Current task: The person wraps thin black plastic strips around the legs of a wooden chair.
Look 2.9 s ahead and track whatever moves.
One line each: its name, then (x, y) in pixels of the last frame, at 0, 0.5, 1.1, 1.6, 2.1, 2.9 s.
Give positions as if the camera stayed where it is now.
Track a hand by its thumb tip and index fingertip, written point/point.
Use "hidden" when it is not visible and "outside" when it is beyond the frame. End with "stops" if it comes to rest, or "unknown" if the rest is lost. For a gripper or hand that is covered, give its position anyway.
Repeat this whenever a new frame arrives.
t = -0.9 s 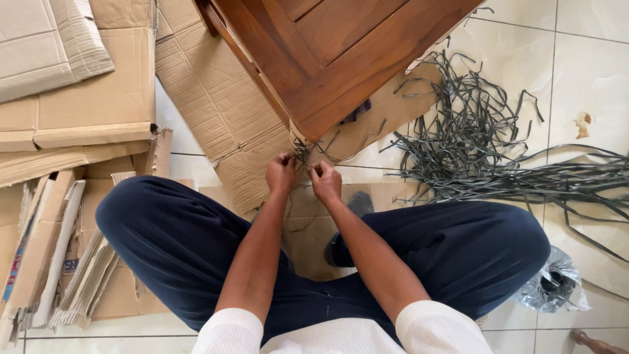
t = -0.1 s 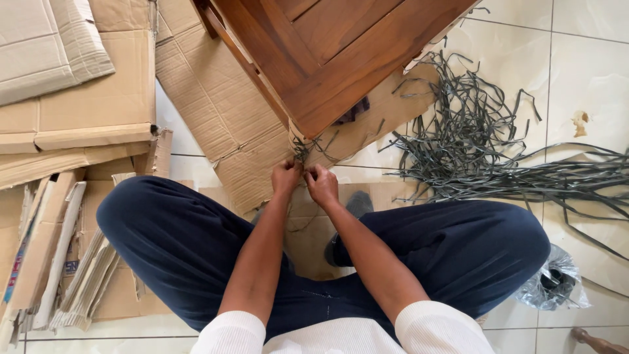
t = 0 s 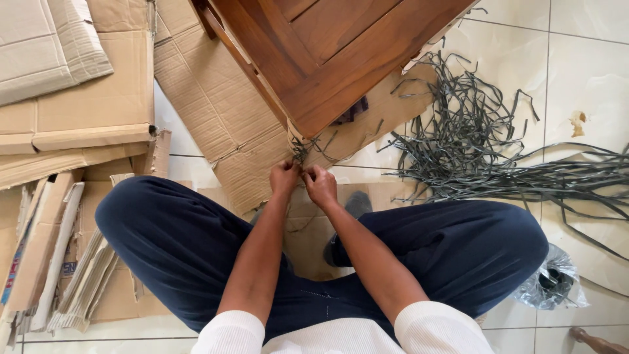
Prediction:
thin black plastic strip: (300, 164) (300, 165) (299, 163) (300, 162) (299, 154) (295, 151)
left hand: (298, 161)/(296, 166) (297, 160)/(298, 164) (299, 164)/(296, 161) (288, 161)/(287, 159) (275, 145)/(276, 142) (284, 147)/(283, 143)
right hand: (303, 173)/(307, 172) (304, 174)/(305, 173) (307, 186)/(305, 182) (312, 180)/(312, 175) (313, 153)/(314, 152) (322, 140)/(328, 131)

